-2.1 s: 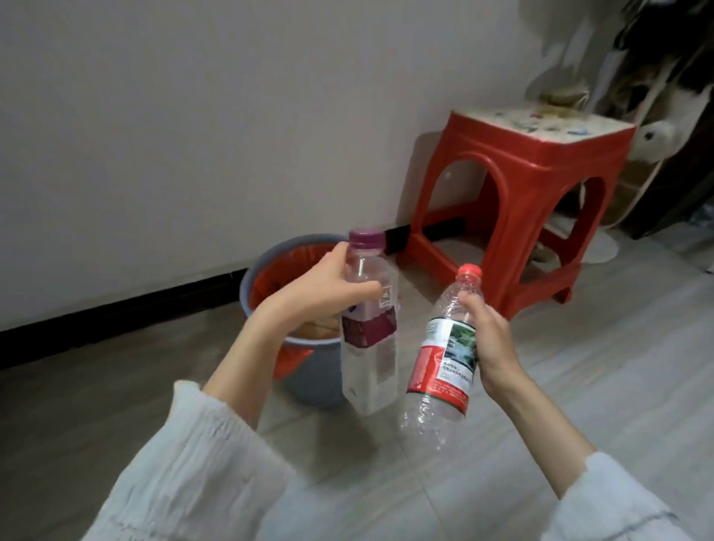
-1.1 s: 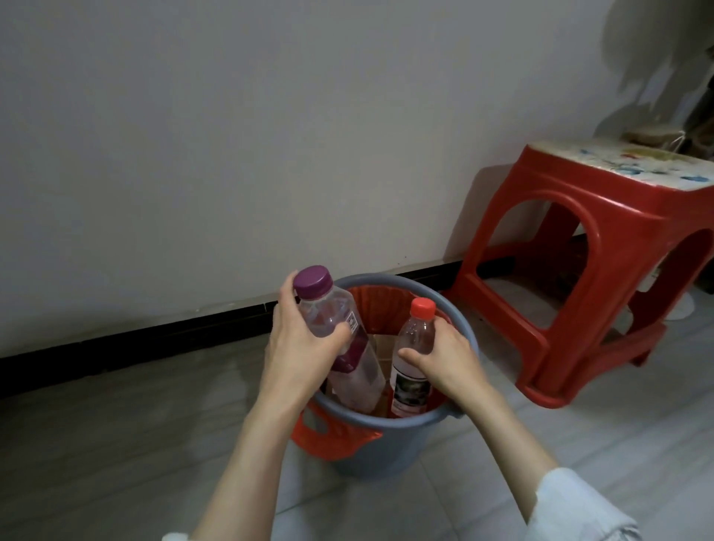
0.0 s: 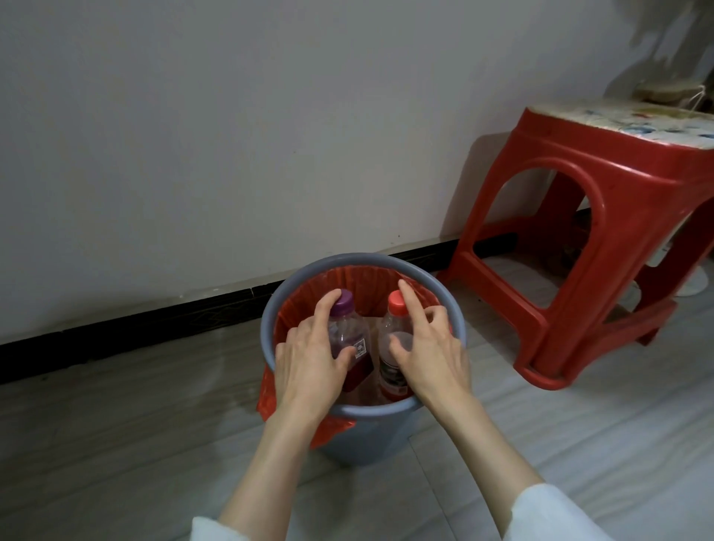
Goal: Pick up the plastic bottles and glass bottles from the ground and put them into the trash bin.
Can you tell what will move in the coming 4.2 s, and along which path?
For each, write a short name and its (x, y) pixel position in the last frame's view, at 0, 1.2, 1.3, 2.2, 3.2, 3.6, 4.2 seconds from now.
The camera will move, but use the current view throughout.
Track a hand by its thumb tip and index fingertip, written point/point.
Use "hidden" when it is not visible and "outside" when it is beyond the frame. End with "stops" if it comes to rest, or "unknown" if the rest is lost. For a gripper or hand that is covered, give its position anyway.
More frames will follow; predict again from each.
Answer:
purple-capped plastic bottle: (349, 348) (354, 362) (355, 363) (362, 363) stops
left hand: (354, 341)/(335, 281) (338, 332)/(332, 286) (337, 331)/(336, 286) unknown
right hand: (392, 330)/(406, 273) (393, 348)/(373, 294) (392, 347)/(373, 295) unknown

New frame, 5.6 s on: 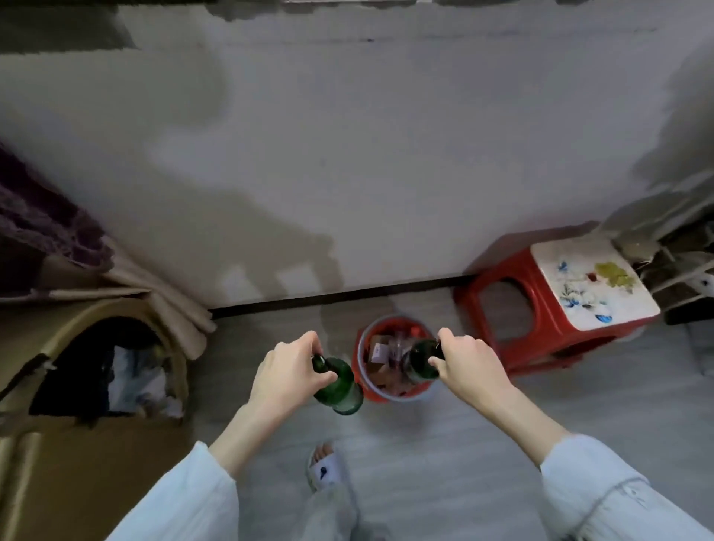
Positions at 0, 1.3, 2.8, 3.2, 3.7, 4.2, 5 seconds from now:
green glass bottle: (338, 386) (381, 355) (382, 342) stops
dark green labeled glass bottle: (423, 360) (413, 354) (401, 349) stops
left hand: (335, 368)/(316, 356) (388, 336)/(381, 328) (191, 430)/(194, 413) outside unknown
right hand: (431, 351)/(448, 347) (414, 328)/(412, 318) (267, 387)/(268, 378) (3, 525)/(14, 501) outside unknown

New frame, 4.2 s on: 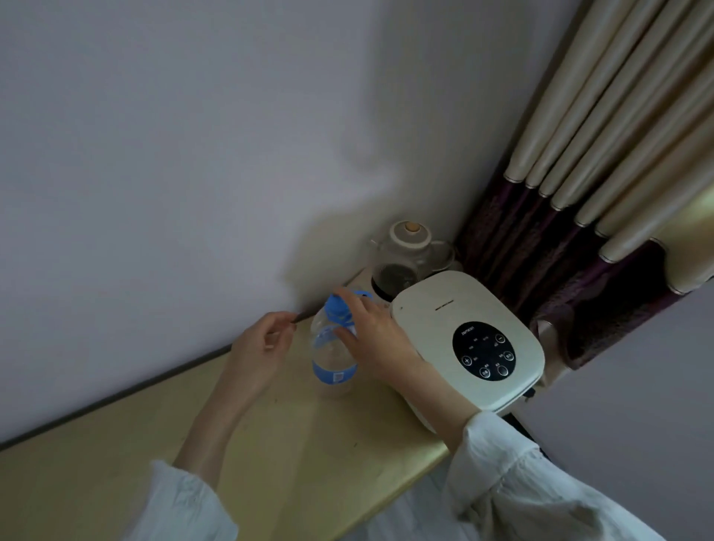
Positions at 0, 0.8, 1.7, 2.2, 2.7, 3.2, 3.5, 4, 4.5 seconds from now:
large blue-capped plastic bottle: (335, 346) outside outside outside outside outside outside outside outside
left hand: (290, 327)/(298, 316) outside outside outside outside outside outside outside outside
right hand: (335, 325)/(336, 288) outside outside outside outside outside outside outside outside

